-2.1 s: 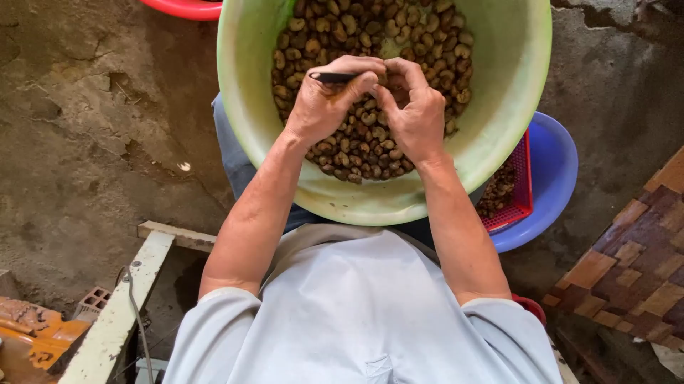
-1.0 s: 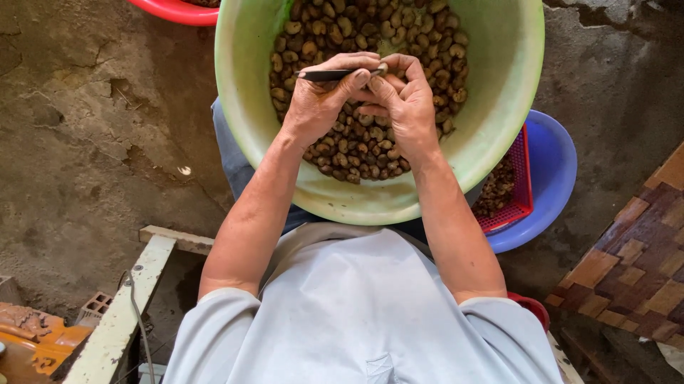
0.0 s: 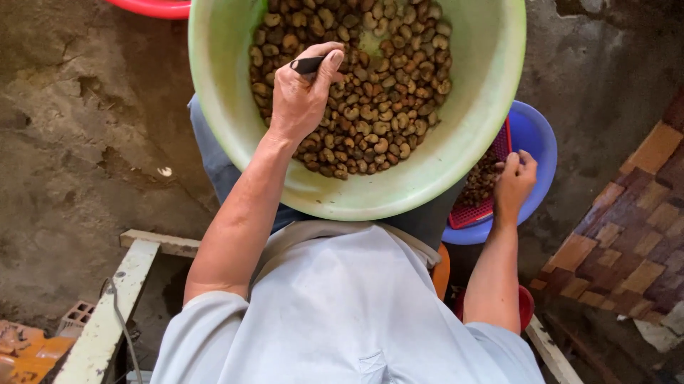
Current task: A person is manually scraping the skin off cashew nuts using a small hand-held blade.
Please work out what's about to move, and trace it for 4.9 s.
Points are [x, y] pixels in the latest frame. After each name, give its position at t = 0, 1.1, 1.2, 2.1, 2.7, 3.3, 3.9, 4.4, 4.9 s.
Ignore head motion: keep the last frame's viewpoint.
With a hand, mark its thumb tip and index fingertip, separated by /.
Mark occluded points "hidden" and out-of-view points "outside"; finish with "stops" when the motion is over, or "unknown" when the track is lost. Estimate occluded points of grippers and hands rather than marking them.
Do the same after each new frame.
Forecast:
small black blade: [310, 64] [307, 63] [302, 66] [312, 72] [313, 76] [312, 73] [305, 67] [310, 65] [320, 74]
cashew nut: hidden [363, 38] [365, 52] [361, 66] [361, 57] [366, 56] [431, 64] hidden hidden
left hand: [339, 61]/[343, 49] [334, 57]/[339, 41] [339, 59]/[350, 49] [349, 70]/[359, 57] [350, 74]/[361, 61] [349, 70]/[362, 58] [341, 61]/[350, 48] [341, 61]/[346, 52] [342, 62]/[341, 46]
right hand: [516, 154]/[518, 149] [360, 44]/[369, 32] [365, 63]/[372, 43] [354, 75]/[360, 50] [356, 74]/[359, 48] [363, 70]/[362, 48] [431, 79]/[435, 54] [526, 147]/[543, 142] [370, 27]/[375, 15]

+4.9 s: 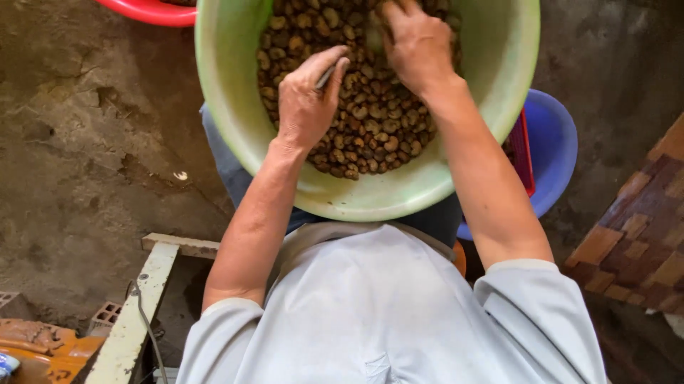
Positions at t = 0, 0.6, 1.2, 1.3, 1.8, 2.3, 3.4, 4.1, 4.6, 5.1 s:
small black blade: [325, 77] [318, 71] [307, 66] [307, 68] [316, 73] [317, 74] [318, 72] [309, 65] [319, 70] [322, 71]
cashew nut: hidden [387, 45] [362, 61] [363, 61] [368, 63] [366, 69] [366, 65] [548, 90] hidden hidden
left hand: [346, 63]/[345, 47] [341, 58]/[341, 39] [341, 58]/[354, 47] [345, 63]/[357, 51] [356, 74]/[367, 62] [355, 72]/[366, 63] [353, 68]/[365, 59] [343, 58]/[348, 47] [347, 61]/[351, 49] [348, 62]/[350, 46]
right hand: [375, 25]/[379, 13] [382, 50]/[378, 46] [357, 73]/[361, 50] [356, 77]/[363, 51] [356, 74]/[368, 56] [356, 80]/[369, 61] [353, 72]/[366, 56] [539, 98]/[552, 91] [530, 129]/[549, 121] [408, 72]/[402, 51]

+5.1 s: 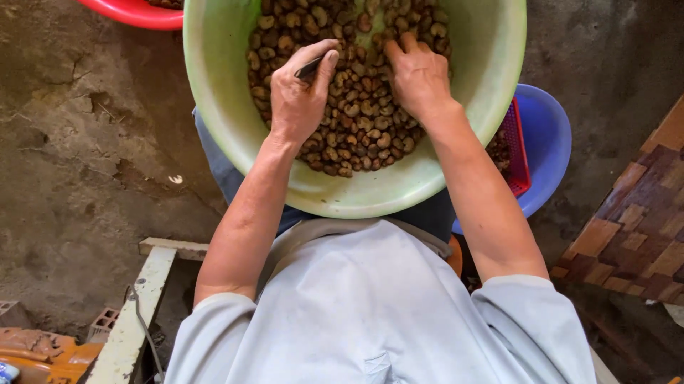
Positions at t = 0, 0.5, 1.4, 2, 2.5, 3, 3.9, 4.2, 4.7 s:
small black blade: [310, 67] [305, 69] [298, 66] [294, 65] [292, 63] [298, 66] [294, 58] [258, 56] [268, 56]
cashew nut: hidden [349, 51] [352, 45] [348, 49] [350, 49] [375, 59] hidden hidden hidden
left hand: [335, 57]/[337, 41] [337, 58]/[342, 42] [335, 58]/[345, 45] [331, 58]/[342, 43] [331, 54]/[342, 42] [335, 60]/[341, 46] [315, 47]/[314, 30] [277, 38]/[275, 13] [289, 40]/[291, 19]
right hand: [398, 67]/[391, 46] [353, 53]/[351, 46] [351, 58]/[357, 43] [348, 61]/[353, 55] [354, 63]/[352, 59] [375, 70]/[369, 62] [557, 67]/[570, 39] [314, 10]/outside [328, 30]/[340, 19]

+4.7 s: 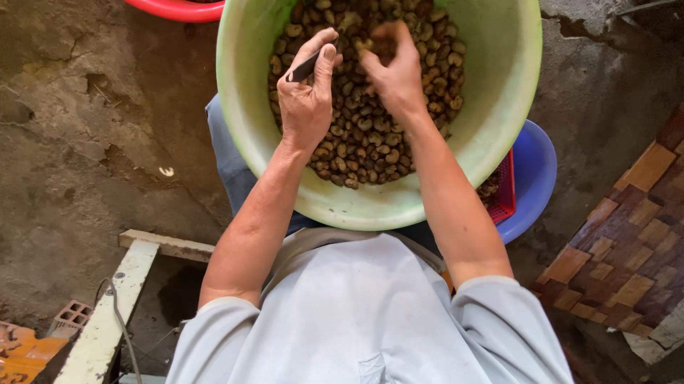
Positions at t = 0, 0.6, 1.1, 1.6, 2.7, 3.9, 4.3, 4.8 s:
small black blade: [306, 66] [338, 81] [344, 80] [341, 80] [333, 74] [341, 84] [341, 84] [414, 145]
cashew nut: [363, 46] [383, 73] [382, 77] [382, 74] [420, 70] hidden hidden hidden
cashew nut: hidden hidden hidden hidden hidden hidden [385, 80] [400, 69]
left hand: [330, 54]/[333, 34] [370, 78]/[380, 60] [377, 81]/[387, 67] [373, 80]/[382, 65] [364, 74]/[375, 57] [368, 83]/[372, 66] [370, 82]/[376, 66] [419, 145]/[462, 110]
right hand: [361, 48]/[373, 39] [379, 81]/[383, 63] [379, 82]/[384, 61] [377, 84]/[386, 70] [419, 81]/[413, 69] [413, 68]/[410, 54] [385, 81]/[384, 71] [397, 68]/[405, 62]

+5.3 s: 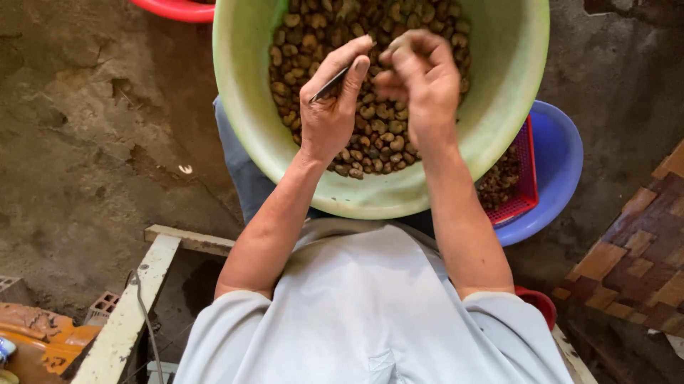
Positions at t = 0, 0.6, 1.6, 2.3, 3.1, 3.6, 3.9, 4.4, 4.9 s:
small black blade: [333, 81] [343, 55] [338, 58] [321, 54] [275, 46] [293, 48] [295, 49] [304, 51] [322, 65]
cashew nut: [398, 47] [389, 44] [386, 55] [577, 115] hidden hidden hidden hidden hidden
left hand: [365, 67]/[367, 41] [378, 55]/[388, 38] [372, 57]/[384, 45] [354, 54]/[363, 44] [300, 26]/[302, 7] [319, 35]/[321, 16] [322, 36]/[324, 21] [330, 39]/[334, 25] [356, 59]/[364, 44]
right hand: [400, 50]/[404, 37] [382, 54]/[387, 33] [373, 65]/[390, 53] [568, 117]/[580, 113] [361, 41]/[359, 22] [346, 50]/[351, 27] [354, 53]/[350, 33] [368, 69]/[364, 64] [372, 55]/[366, 44]

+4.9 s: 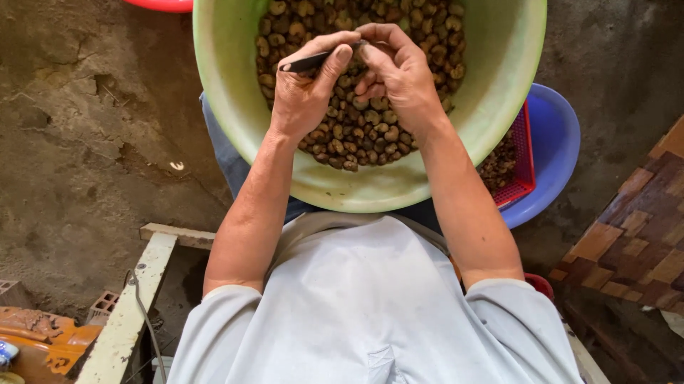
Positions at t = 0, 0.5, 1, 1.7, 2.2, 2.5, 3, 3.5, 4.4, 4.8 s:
small black blade: [311, 61] [315, 64] [312, 60] [306, 59] [303, 56] [314, 59] [306, 56] [307, 58] [309, 62] [304, 49]
cashew nut: [362, 46] [372, 47] [366, 43] [369, 42] [368, 41] [368, 43] [364, 44] [364, 49] [367, 48] [583, 114]
left hand: [346, 53]/[354, 36] [354, 59]/[367, 48] [349, 56]/[362, 42] [344, 51]/[359, 35] [340, 47]/[356, 30] [350, 53]/[364, 41] [345, 46]/[356, 33] [343, 51]/[355, 40] [349, 54]/[362, 40] [333, 46]/[341, 28]
right hand: [363, 48]/[356, 36] [362, 59]/[363, 38] [360, 59]/[362, 33] [364, 59]/[370, 42] [364, 58]/[371, 39] [358, 60]/[371, 43] [360, 58]/[367, 38] [358, 59]/[359, 44] [362, 64]/[368, 35] [574, 119]/[583, 112]

